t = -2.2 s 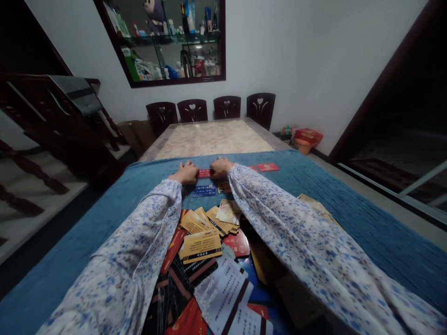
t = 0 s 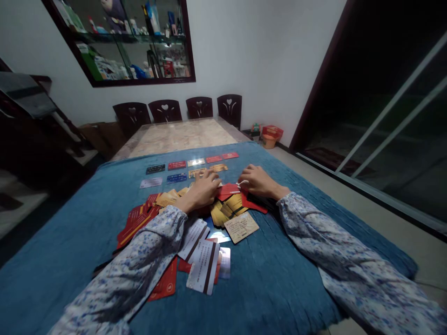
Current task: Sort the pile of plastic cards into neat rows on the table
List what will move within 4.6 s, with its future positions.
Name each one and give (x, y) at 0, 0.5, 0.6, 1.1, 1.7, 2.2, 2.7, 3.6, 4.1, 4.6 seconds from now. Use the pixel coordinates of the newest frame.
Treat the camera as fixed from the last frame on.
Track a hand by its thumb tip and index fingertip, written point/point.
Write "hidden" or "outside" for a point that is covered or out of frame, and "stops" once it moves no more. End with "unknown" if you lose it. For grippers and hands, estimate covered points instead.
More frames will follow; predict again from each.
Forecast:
left hand: (217, 190)/(222, 185) (222, 194)/(225, 195) (223, 194)/(225, 197) (219, 201)/(223, 202) (219, 200)/(218, 204) (220, 196)/(218, 202) (214, 190)/(221, 191) (214, 191)/(219, 185) (216, 194)/(219, 182) (218, 194)/(219, 185)
right hand: (240, 185)/(238, 186) (235, 193)/(233, 189) (233, 194)/(233, 190) (232, 195)/(229, 193) (230, 198)/(229, 195) (232, 195)/(227, 193) (235, 188)/(228, 182) (232, 191)/(228, 179) (233, 191)/(230, 177) (236, 192)/(232, 180)

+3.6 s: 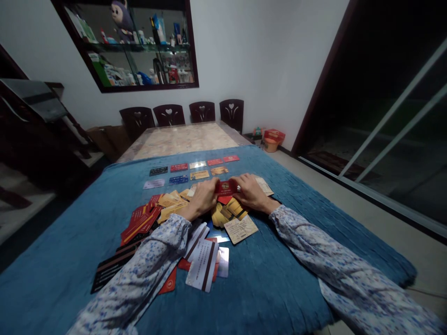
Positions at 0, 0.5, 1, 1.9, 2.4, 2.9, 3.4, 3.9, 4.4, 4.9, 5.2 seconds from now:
red card with gold emblem: (226, 187) (226, 187) (227, 187) (232, 183) (235, 174) (235, 166) (234, 160) (231, 158) stops
left hand: (215, 193)/(219, 187) (217, 195)/(219, 185) (219, 196)/(219, 188) (225, 192)/(222, 188) (227, 182)/(226, 177) (229, 173)/(227, 170) (229, 167)/(227, 165) (227, 163)/(224, 163) stops
right hand: (233, 193)/(228, 181) (234, 193)/(230, 180) (237, 194)/(233, 183) (241, 190)/(239, 184) (243, 180)/(241, 175) (243, 172)/(240, 166) (242, 165)/(240, 162) (239, 162)/(236, 159) stops

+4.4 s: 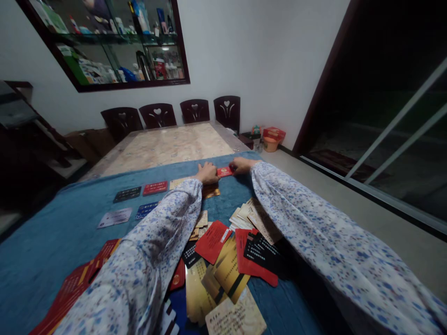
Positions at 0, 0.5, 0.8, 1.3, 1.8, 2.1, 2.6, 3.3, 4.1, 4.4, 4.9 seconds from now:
cream printed card: (264, 223) (264, 223) (264, 223) (264, 223) (264, 223) (264, 223) (264, 223) (265, 223) (259, 228) (258, 231) (257, 233)
left hand: (219, 178)/(216, 177) (217, 179)/(216, 177) (218, 178)/(215, 177) (216, 176)/(218, 173) (223, 186)/(229, 179) (230, 196)/(236, 188) (248, 219)/(259, 206) (247, 225)/(259, 225) (244, 234)/(252, 233) (239, 234)/(247, 237) (237, 230)/(247, 231)
right hand: (234, 175)/(231, 171) (235, 174)/(231, 173) (234, 175)/(230, 173) (239, 172)/(233, 166) (250, 178)/(243, 175) (256, 185)/(250, 182) (270, 201)/(265, 202) (268, 223)/(268, 220) (253, 240)/(260, 229) (259, 241)/(264, 238) (265, 236)/(261, 236)

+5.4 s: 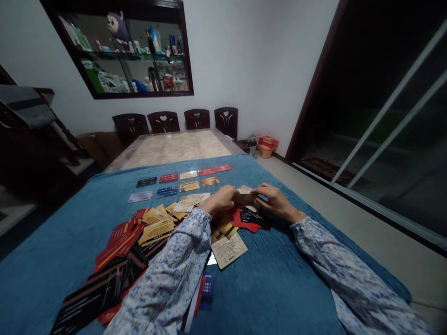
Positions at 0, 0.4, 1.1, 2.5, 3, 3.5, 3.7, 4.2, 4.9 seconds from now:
cream printed card: (244, 198) (243, 196) (244, 195) (244, 195) (237, 194) (219, 191) (212, 187) (196, 182) (189, 175)
left hand: (228, 202)/(236, 204) (231, 201)/(239, 191) (233, 196)/(237, 194) (234, 203)/(234, 198) (227, 202)/(226, 196) (210, 198)/(210, 193) (204, 196)/(204, 191) (190, 189)/(189, 184) (185, 183)/(184, 181)
right hand: (254, 196)/(249, 196) (254, 195)/(248, 192) (254, 198)/(246, 190) (254, 203)/(251, 196) (247, 201)/(246, 195) (230, 195)/(230, 190) (223, 193)/(222, 189) (207, 187)/(207, 181) (201, 180)/(200, 176)

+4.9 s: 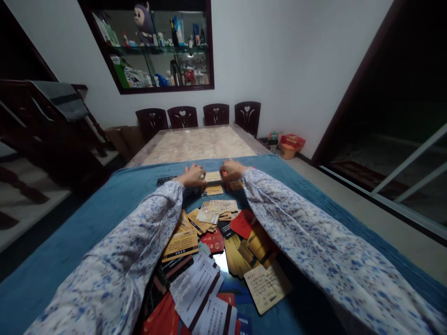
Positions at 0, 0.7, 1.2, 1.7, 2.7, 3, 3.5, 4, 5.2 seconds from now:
left hand: (206, 184)/(204, 181) (201, 182)/(201, 182) (201, 181)/(201, 182) (201, 182)/(201, 182) (201, 182)/(204, 179) (205, 184)/(208, 180) (217, 193)/(224, 186) (246, 210)/(254, 200) (281, 242)/(283, 236)
right hand: (224, 182)/(222, 177) (220, 181)/(219, 178) (220, 180)/(218, 178) (220, 179)/(218, 178) (226, 177)/(223, 173) (234, 179)/(230, 176) (253, 187)/(249, 185) (278, 202)/(274, 200) (299, 251)/(292, 233)

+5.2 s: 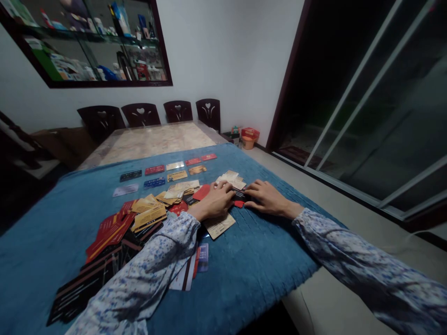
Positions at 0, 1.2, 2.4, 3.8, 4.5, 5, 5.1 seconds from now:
black card with white text: (239, 195) (235, 193) (232, 183) (224, 187) stops
left hand: (232, 202)/(235, 199) (224, 194)/(223, 201) (219, 188)/(224, 188) (210, 188)/(216, 183) (211, 190)/(216, 182) (211, 192)/(215, 185) (211, 192)/(215, 185)
right hand: (244, 204)/(240, 196) (241, 192)/(239, 195) (239, 184)/(237, 183) (231, 192)/(224, 181) stops

